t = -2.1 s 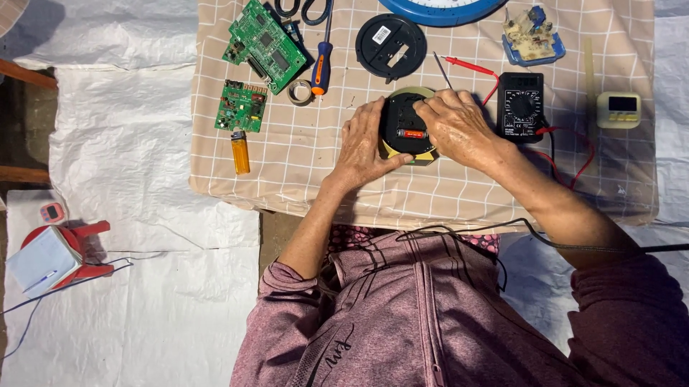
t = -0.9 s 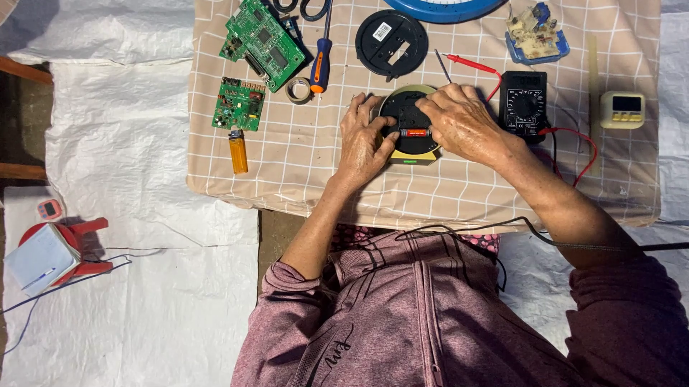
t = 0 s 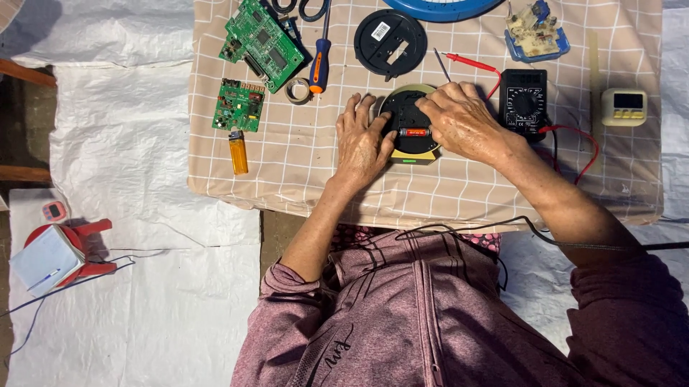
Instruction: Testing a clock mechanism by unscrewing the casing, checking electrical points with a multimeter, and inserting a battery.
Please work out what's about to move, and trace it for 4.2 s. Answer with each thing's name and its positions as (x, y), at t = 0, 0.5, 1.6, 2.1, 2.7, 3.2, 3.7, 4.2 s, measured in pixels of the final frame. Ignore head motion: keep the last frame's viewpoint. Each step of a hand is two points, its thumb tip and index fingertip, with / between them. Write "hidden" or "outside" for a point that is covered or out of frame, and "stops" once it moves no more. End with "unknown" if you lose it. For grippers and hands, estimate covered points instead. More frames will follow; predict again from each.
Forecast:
left hand: (394, 134)/(389, 118) (401, 147)/(391, 116) (383, 124)/(382, 94) (407, 138)/(416, 105) (418, 139)/(432, 103) stops
right hand: (433, 129)/(421, 105) (432, 125)/(420, 100) (421, 125)/(406, 98) (452, 104)/(452, 98) (460, 103)/(460, 92) (447, 118)/(445, 95) stops

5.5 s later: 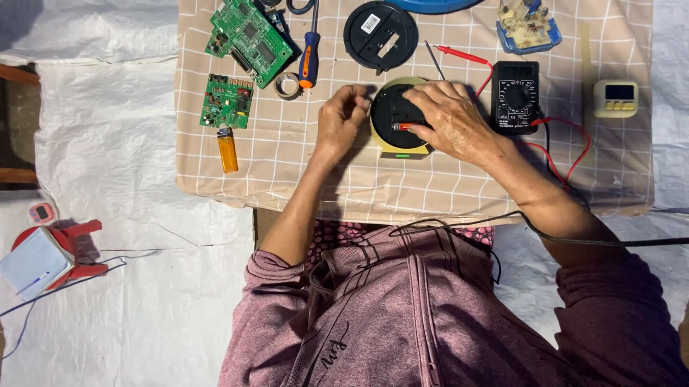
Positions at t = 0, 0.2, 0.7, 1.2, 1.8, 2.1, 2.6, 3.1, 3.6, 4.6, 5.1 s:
left hand: (369, 104)/(371, 91) (375, 108)/(374, 103) (379, 107)/(372, 98) (380, 105)/(374, 99) (380, 105)/(375, 99) (378, 108)/(381, 93) (379, 109)/(381, 90) (380, 108)/(383, 96) (380, 110)/(380, 95) (384, 99)/(386, 92) (385, 103)/(387, 95)
right hand: (412, 127)/(405, 95) (412, 125)/(401, 97) (408, 121)/(395, 99) (419, 115)/(398, 94) (414, 133)/(390, 94) (415, 131)/(392, 99) (416, 131)/(394, 101) (415, 130)/(393, 102) (416, 131)/(393, 98) (419, 134)/(398, 102) (417, 133)/(398, 102)

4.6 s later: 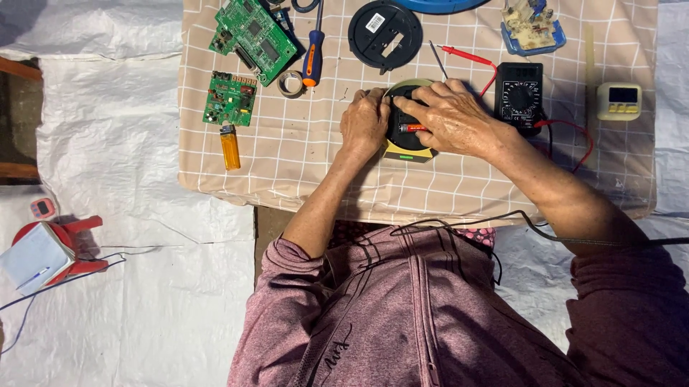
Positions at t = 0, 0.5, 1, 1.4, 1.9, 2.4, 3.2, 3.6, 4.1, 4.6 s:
left hand: (385, 100)/(387, 93) (386, 103)/(388, 96) (389, 95)/(388, 96) (391, 96)/(389, 98) (390, 96)/(389, 96) (384, 111)/(386, 99) (385, 116)/(384, 95) (385, 116)/(384, 95) (385, 112)/(386, 94) (395, 99)/(391, 97)

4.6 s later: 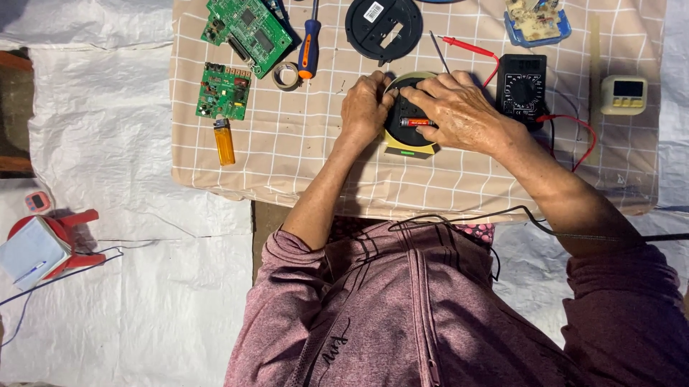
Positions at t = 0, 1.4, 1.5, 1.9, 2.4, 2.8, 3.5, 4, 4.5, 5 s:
left hand: (394, 93)/(390, 90) (395, 124)/(383, 93) (411, 148)/(377, 88) (420, 154)/(386, 86) stops
right hand: (420, 129)/(405, 93) (416, 131)/(404, 96) (416, 130)/(403, 96) (417, 129)/(402, 95) (417, 128)/(403, 94) (416, 128)/(403, 95) (418, 127)/(403, 91) (418, 129)/(401, 92) (429, 112)/(420, 72) (421, 124)/(418, 74)

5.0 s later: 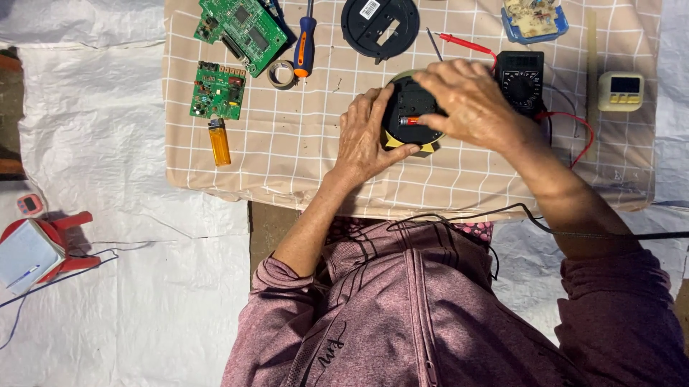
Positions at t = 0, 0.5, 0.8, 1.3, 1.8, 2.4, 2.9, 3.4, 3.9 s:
left hand: (418, 148)/(391, 88) (419, 147)/(394, 112) (417, 148)/(394, 115) (414, 154)/(395, 126) (415, 155)/(404, 134) (388, 147)/(370, 120) (406, 149)/(387, 106) (385, 132)/(366, 90) (411, 133)/(419, 89)
right hand: (419, 122)/(416, 71) (416, 128)/(406, 87) (415, 128)/(407, 88) (425, 128)/(414, 79) (422, 128)/(409, 90) (417, 131)/(407, 82) (416, 126)/(402, 88) (489, 91)/(488, 66) (464, 127)/(462, 106)

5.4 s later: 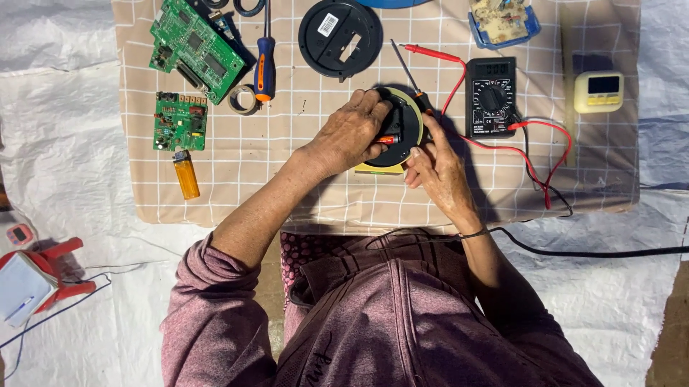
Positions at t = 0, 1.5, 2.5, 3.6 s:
yellow round clock with black back: (386, 129) (382, 132) (382, 129) (383, 154)
left hand: (384, 146)/(385, 110) (372, 160)/(360, 108) (334, 144)/(343, 130) (317, 131)/(373, 122)
right hand: (415, 150)/(424, 117) (385, 150)/(376, 114) (425, 114)/(421, 99) (434, 118)/(417, 98)

